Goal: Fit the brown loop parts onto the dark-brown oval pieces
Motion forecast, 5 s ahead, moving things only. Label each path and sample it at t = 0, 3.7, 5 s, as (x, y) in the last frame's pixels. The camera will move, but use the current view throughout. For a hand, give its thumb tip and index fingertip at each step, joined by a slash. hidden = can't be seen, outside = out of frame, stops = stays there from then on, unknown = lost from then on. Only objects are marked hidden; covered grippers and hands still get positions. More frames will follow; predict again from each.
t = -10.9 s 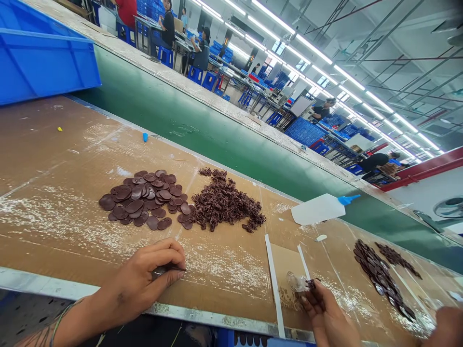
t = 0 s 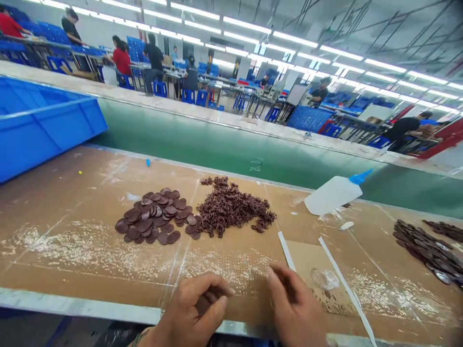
left hand: (220, 296)/(229, 295) (216, 303)/(224, 296) (214, 301)/(224, 305)

